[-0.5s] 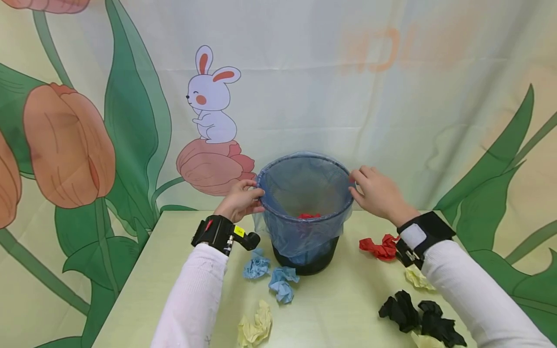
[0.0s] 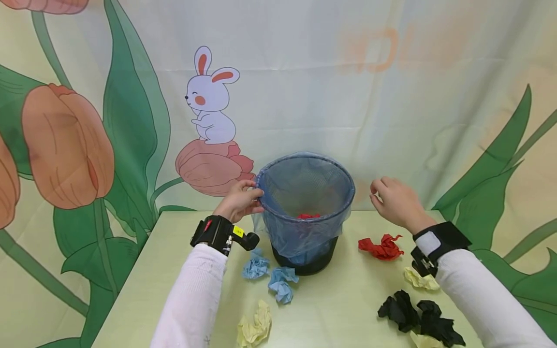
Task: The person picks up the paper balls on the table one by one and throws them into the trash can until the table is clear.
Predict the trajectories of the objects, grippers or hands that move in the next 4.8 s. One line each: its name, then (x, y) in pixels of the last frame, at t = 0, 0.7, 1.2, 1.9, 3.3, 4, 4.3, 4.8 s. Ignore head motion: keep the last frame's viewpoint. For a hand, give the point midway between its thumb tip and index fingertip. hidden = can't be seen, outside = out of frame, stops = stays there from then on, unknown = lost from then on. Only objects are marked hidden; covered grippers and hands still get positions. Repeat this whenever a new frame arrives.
black crumpled paper ball: (398, 310) (398, 310) (398, 310) (398, 310) (397, 310) (395, 306) (394, 300) (390, 282)
right hand: (356, 193) (359, 223) (358, 249) (360, 272) (362, 295) (366, 292) (365, 287) (360, 268)

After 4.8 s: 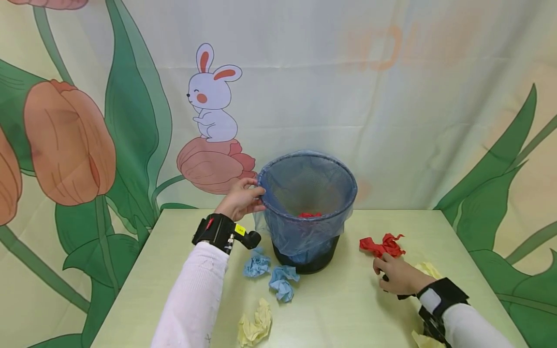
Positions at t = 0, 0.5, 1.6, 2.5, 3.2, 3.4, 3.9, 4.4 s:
black crumpled paper ball: (393, 281) (388, 253) (379, 195) (362, 173) (335, 175) (329, 175) (325, 181) (327, 187)
right hand: (361, 266) (356, 240) (351, 190) (336, 169) (310, 173) (305, 173) (302, 175) (301, 171)

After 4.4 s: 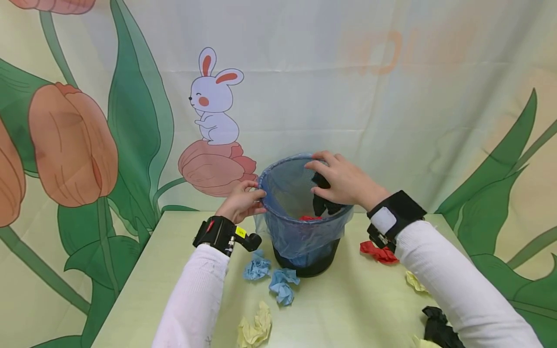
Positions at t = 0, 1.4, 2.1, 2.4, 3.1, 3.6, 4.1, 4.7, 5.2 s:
yellow crumpled paper ball: (426, 343) (426, 343) (426, 343) (426, 343) (426, 343) (426, 343) outside (408, 345) (399, 330)
right hand: (300, 178) (354, 201) (362, 230) (368, 245) (374, 293) (378, 320) (378, 332) (370, 305) (359, 285)

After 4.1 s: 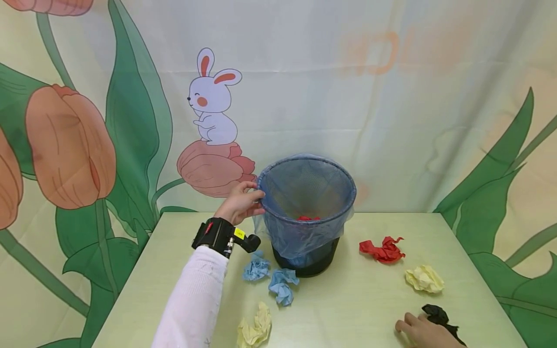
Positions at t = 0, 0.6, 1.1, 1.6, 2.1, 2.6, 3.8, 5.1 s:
yellow crumpled paper ball: (413, 342) (407, 338) (399, 325) (392, 314) (388, 312) (384, 312) (376, 301) (375, 235)
right hand: (378, 328) (370, 302) (359, 282) (354, 274) (354, 285) (356, 299) (353, 287) (354, 228)

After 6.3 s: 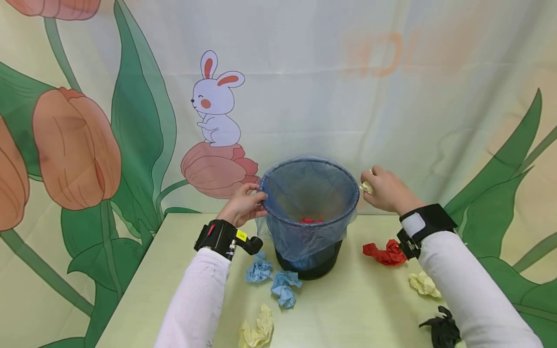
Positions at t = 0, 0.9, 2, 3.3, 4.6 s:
yellow crumpled paper ball: (367, 189) (337, 186) (323, 186) hidden hidden
right hand: (348, 187) (321, 187) (307, 190) (307, 192) (354, 188)

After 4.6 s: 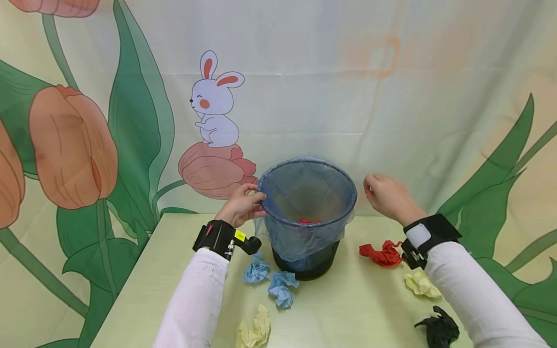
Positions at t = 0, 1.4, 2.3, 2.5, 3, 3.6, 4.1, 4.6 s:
black crumpled paper ball: (440, 329) (440, 329) (440, 329) (440, 329) (440, 329) (422, 332) (423, 332) (430, 323)
right hand: (352, 189) (369, 230) (380, 286) (384, 296) (390, 304) (389, 307) (395, 312) (395, 302)

